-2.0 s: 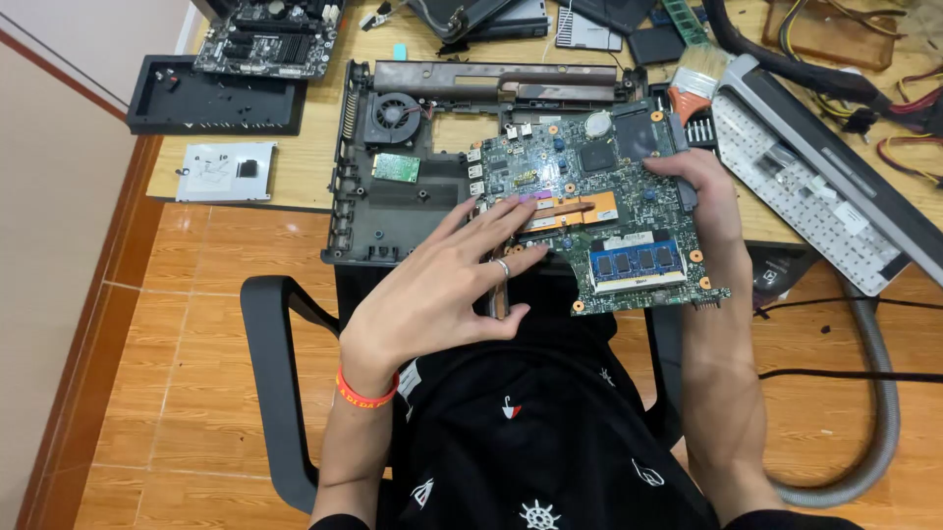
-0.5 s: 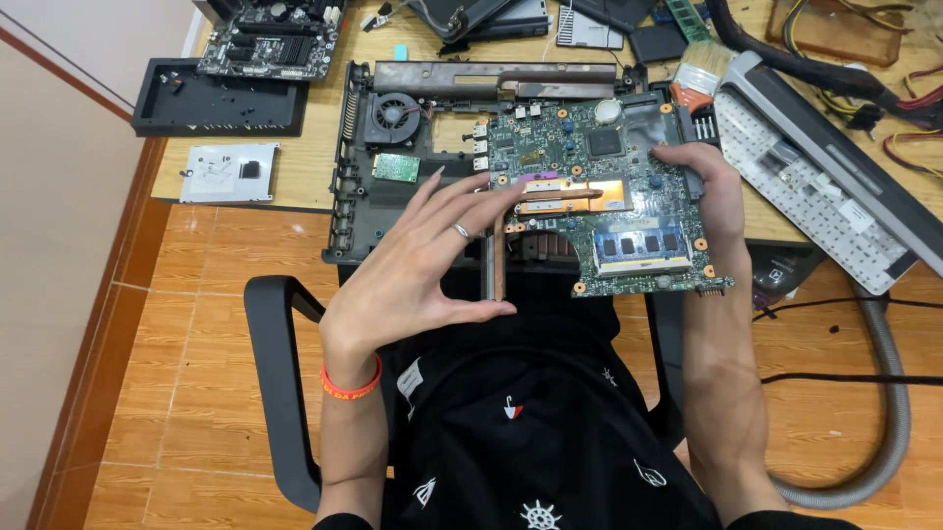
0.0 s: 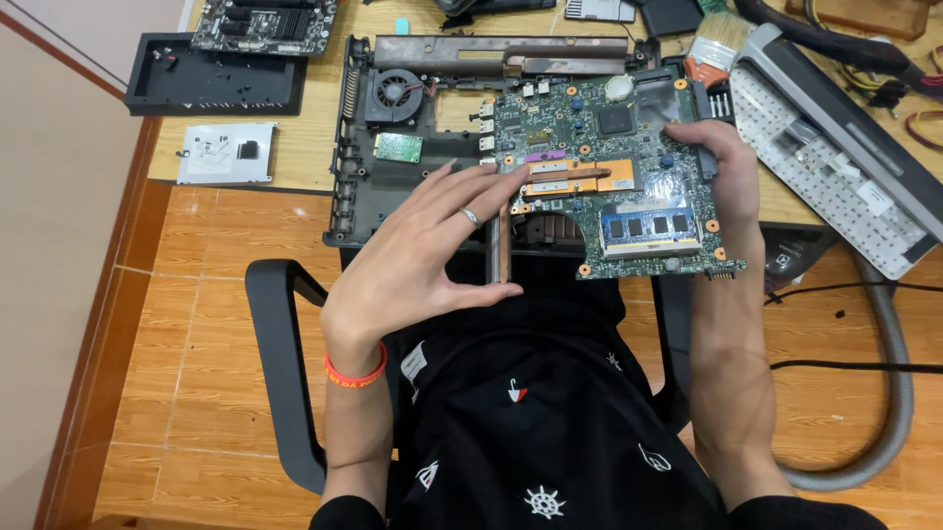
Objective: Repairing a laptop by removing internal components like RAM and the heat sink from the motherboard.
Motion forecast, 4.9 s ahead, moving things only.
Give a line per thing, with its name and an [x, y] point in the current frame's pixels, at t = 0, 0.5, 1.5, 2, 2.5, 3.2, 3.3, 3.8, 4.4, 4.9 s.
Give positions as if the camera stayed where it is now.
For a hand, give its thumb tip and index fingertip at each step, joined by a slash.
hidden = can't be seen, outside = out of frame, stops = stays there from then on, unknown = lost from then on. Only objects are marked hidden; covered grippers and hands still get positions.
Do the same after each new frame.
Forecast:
green laptop motherboard: [611, 177] [607, 177] [608, 172] [609, 161] stops
copper heat sink with pipe: [561, 177] [555, 177] [564, 169] [568, 154] [575, 152] [562, 148] [563, 148] [568, 141] [563, 142] [562, 147]
left hand: [520, 300]/[523, 166] [538, 301]/[539, 154] [525, 270]/[524, 141] [497, 265]/[519, 201] [494, 226]/[526, 183] [485, 238]/[517, 192] [486, 246]/[519, 193] [486, 231]/[513, 178] [486, 244]/[520, 188] [486, 240]/[517, 184]
right hand: [692, 137]/[674, 134] [688, 134]/[675, 134] [689, 130]/[673, 129] [689, 119]/[676, 119] stops

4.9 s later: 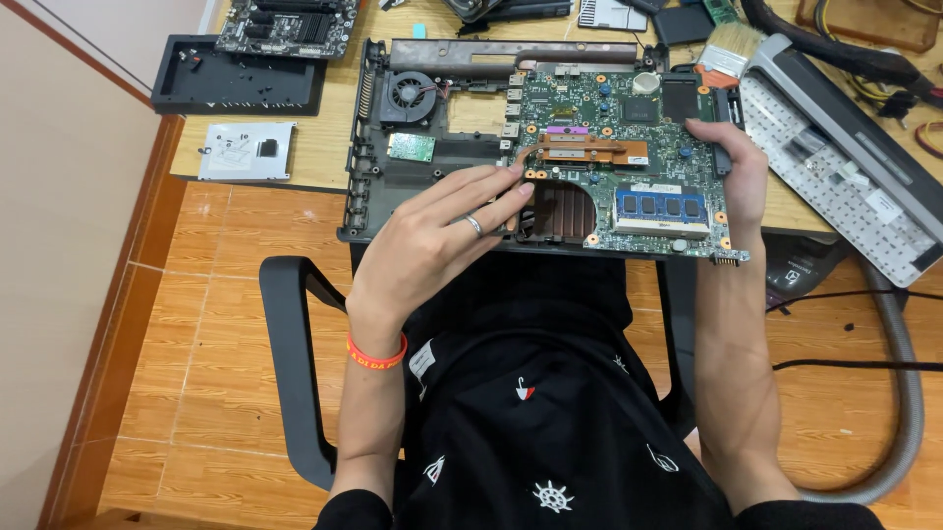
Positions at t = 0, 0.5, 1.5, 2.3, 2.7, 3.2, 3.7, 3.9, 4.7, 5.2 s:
left hand: [498, 238]/[530, 183] [496, 232]/[524, 179] [494, 215]/[522, 169] [499, 205]/[518, 164] [505, 215]/[524, 170] [499, 230]/[528, 179] stops

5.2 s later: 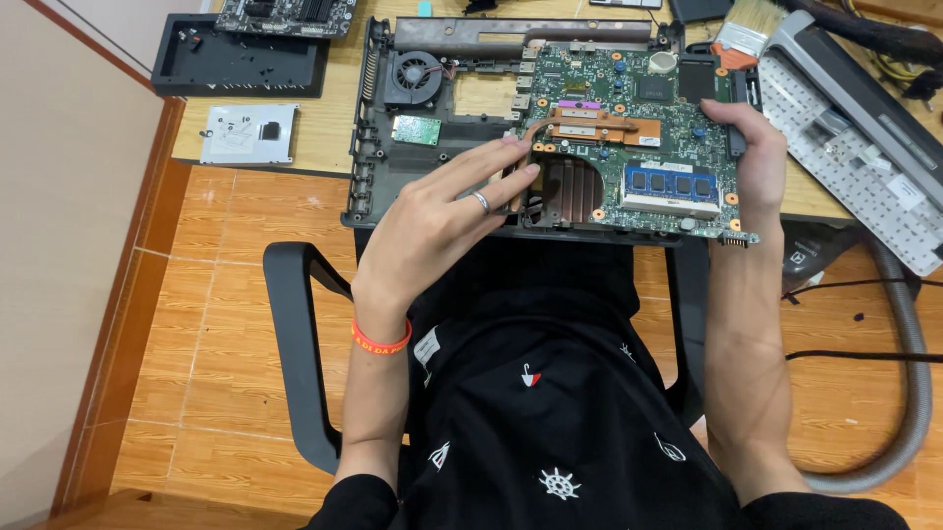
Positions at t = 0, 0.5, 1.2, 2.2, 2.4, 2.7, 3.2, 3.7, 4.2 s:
green laptop motherboard: [631, 137] [631, 139] [617, 148] [582, 151] stops
copper heat sink with pipe: [585, 125] [584, 123] [576, 147] [548, 161] [547, 159] [550, 158] stops
left hand: [501, 217]/[538, 164] [490, 230]/[464, 94] [491, 140]/[444, 85] [536, 170]/[491, 120] [535, 165]/[497, 122] [537, 173]/[519, 128] [506, 157]/[519, 121] [522, 171]/[514, 120] [526, 175]/[507, 109]
right hand: [723, 106]/[705, 99] [721, 107]/[706, 102] [719, 117]/[706, 116] [652, 131]/[667, 98] [574, 184]/[576, 125] [571, 179]/[572, 136] [576, 171]/[580, 141] stops

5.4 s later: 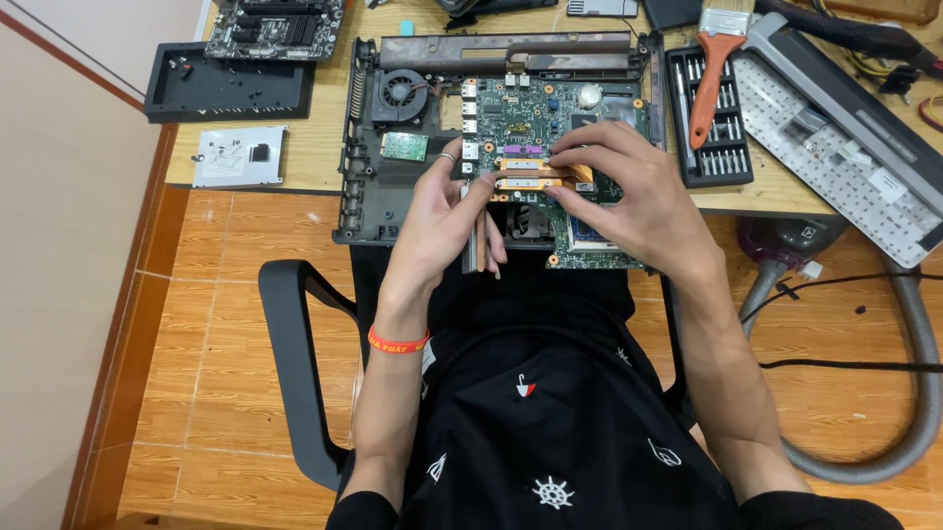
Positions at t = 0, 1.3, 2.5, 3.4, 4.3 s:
silver precision screwdriver: [682, 106] [682, 106] [682, 106] [682, 106] [746, 63]
left hand: [494, 173]/[491, 138] [494, 171]/[477, 128] [488, 169]/[457, 129] [490, 169]/[480, 131] [491, 170]/[486, 136]
right hand: [552, 194]/[556, 161] [550, 194]/[555, 161] [581, 171]/[578, 144] [709, 167]/[708, 115] [772, 72]/[775, 57]

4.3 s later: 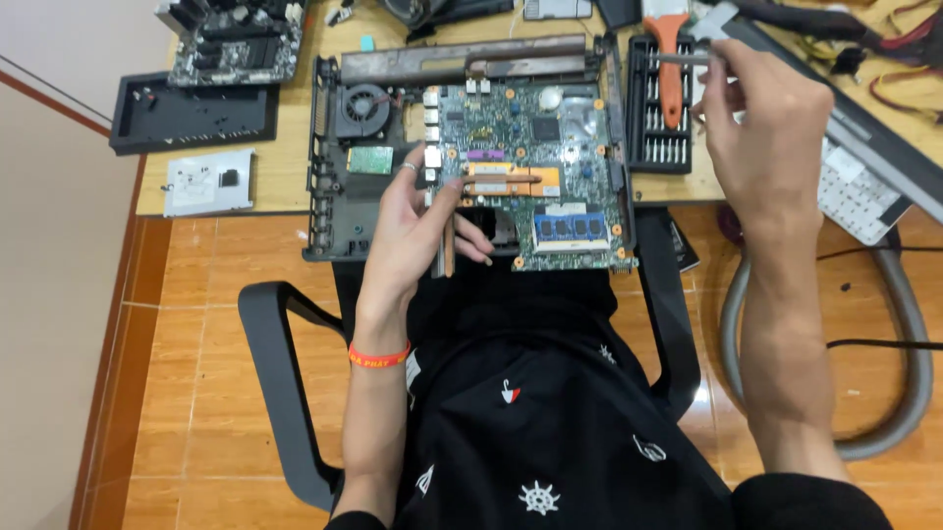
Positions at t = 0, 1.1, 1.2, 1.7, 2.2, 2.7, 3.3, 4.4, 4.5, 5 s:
silver precision screwdriver: [690, 59] [542, 131] [532, 146] [527, 154] [528, 151] [522, 100] [480, 118] [474, 119] stops
right hand: [717, 66]/[717, 51] [542, 196]/[532, 143] [531, 213]/[518, 157] [530, 200]/[520, 166] [527, 200]/[514, 159] [520, 91]/[506, 104] [477, 116]/[470, 126] [466, 124]/[470, 123] [470, 119]/[472, 122] [462, 123]/[466, 122]

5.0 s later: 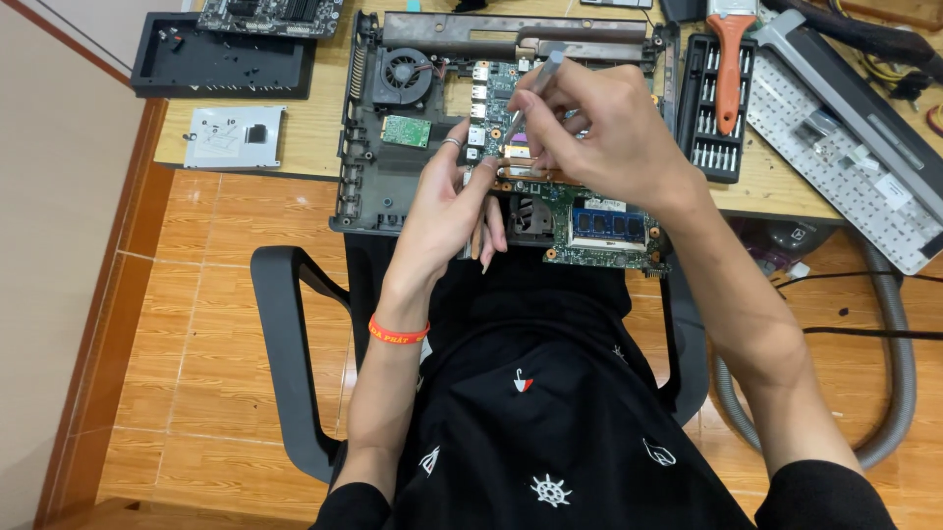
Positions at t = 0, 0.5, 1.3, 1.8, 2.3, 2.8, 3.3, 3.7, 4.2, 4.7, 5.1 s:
silver precision screwdriver: [532, 97] [530, 103] [526, 104] [535, 97] [536, 96] [540, 100] [534, 110] [572, 100] [584, 119] [553, 98] [556, 105]
right hand: [520, 100]/[522, 100] [519, 105]/[519, 102] [517, 106]/[517, 108] [528, 98]/[523, 101] [529, 102]/[521, 99] [535, 98]/[527, 100] [526, 121]/[516, 117] [560, 93]/[541, 107] [582, 109]/[558, 108] [543, 107]/[541, 90] [547, 112]/[540, 101]

